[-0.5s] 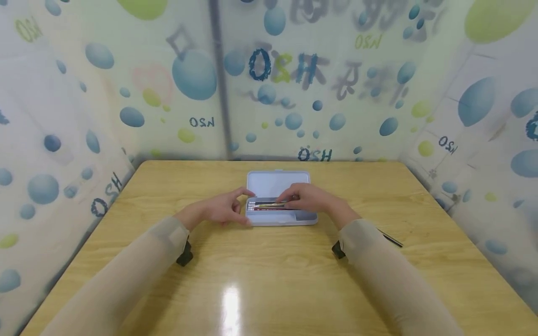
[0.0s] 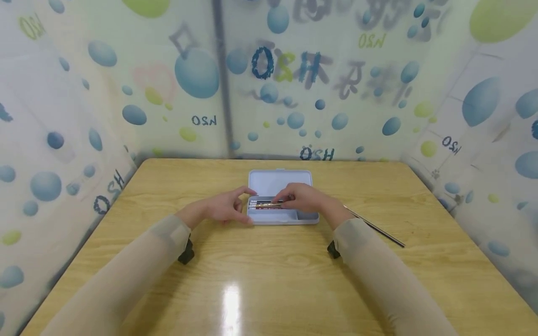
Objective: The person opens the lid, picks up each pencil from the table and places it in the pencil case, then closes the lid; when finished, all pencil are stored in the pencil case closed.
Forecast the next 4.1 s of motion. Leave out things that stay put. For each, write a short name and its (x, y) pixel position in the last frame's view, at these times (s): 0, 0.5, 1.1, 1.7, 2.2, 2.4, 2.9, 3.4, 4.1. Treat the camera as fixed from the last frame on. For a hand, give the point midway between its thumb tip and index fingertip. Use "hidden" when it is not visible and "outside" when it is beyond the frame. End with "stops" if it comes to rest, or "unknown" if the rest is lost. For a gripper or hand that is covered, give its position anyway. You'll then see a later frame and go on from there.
yellow pencil: (373, 224) (373, 224) (373, 224) (373, 224) (374, 222) (375, 222) (377, 220) (379, 216) (380, 215)
right hand: (273, 205) (281, 204) (321, 205) (352, 215) (361, 219) (361, 218) (364, 217) (370, 212) (372, 213)

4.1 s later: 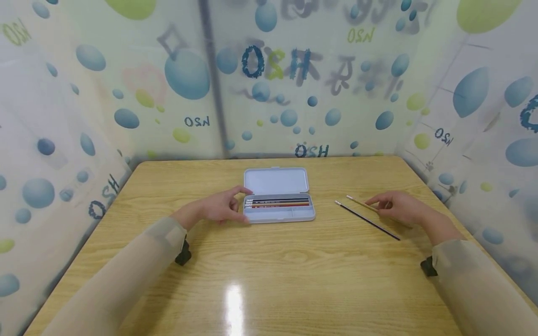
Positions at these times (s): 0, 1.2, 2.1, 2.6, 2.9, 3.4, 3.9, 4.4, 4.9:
yellow pencil: (374, 209) (336, 192) (292, 195) (279, 197) stops
right hand: (367, 208) (334, 194) (288, 196) (275, 196) (270, 198) (270, 198) (283, 198) (322, 201) (349, 212)

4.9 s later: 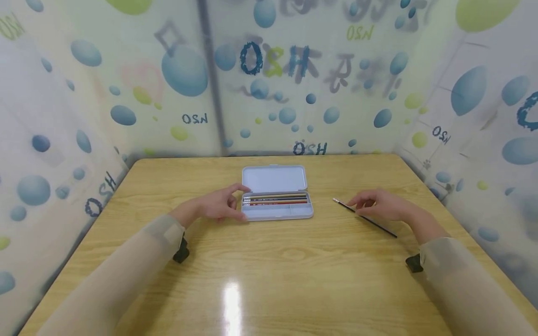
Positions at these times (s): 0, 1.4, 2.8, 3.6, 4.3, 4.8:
black pencil: (365, 217) (364, 218) (349, 195) (301, 191) (276, 200) (274, 202)
right hand: (347, 210) (354, 214) (348, 198) (300, 192) (272, 201) (269, 202)

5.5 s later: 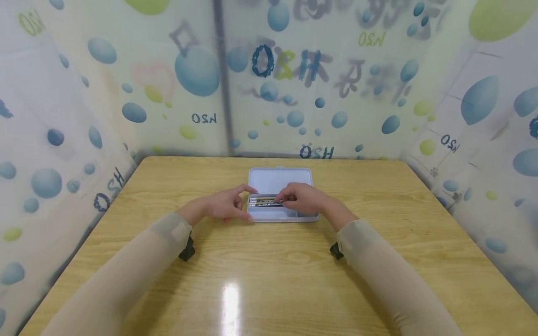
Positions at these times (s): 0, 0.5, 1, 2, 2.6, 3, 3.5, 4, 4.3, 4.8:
left hand: (250, 205) (250, 205) (236, 188) (246, 174) (247, 173) (247, 172) (247, 175) (251, 187) (254, 197) (255, 204)
right hand: (275, 204) (282, 201) (314, 194) (306, 176) (307, 173) (309, 173) (311, 175) (310, 187) (308, 196) (305, 202)

